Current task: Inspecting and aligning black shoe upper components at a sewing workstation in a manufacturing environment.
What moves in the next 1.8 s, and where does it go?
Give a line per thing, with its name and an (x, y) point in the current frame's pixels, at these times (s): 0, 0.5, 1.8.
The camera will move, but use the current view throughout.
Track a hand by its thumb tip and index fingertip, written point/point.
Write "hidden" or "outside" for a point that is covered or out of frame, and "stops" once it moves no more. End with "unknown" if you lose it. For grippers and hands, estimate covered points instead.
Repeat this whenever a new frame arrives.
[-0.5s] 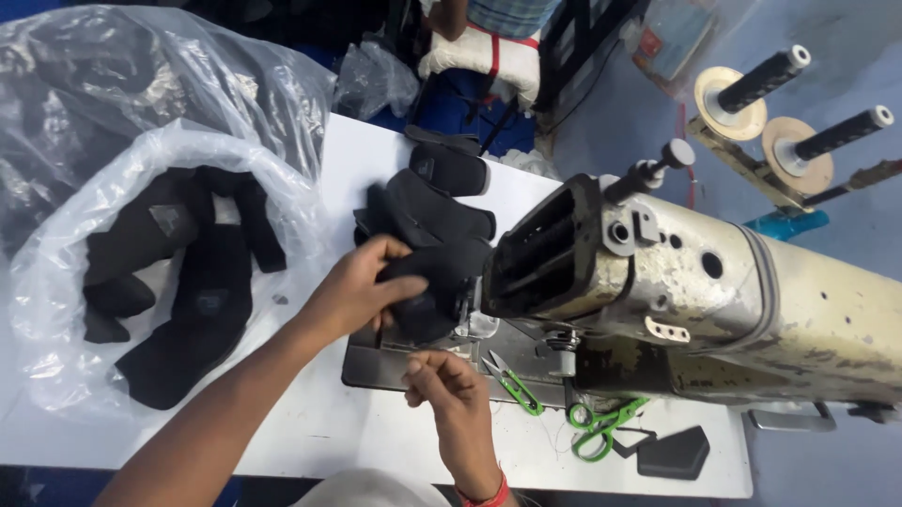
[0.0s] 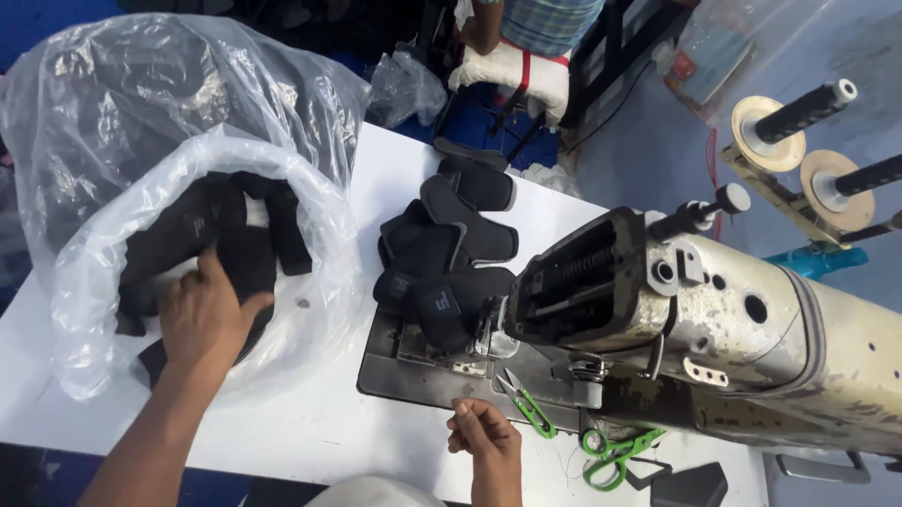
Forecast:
black curved shoe upper piece: (247, 275) (292, 303) (475, 371)
left hand: (272, 301)/(209, 250) (287, 337)/(271, 278) (467, 346)/(460, 340)
right hand: (462, 407)/(454, 406) (460, 411)/(454, 404) (501, 384)/(487, 399)

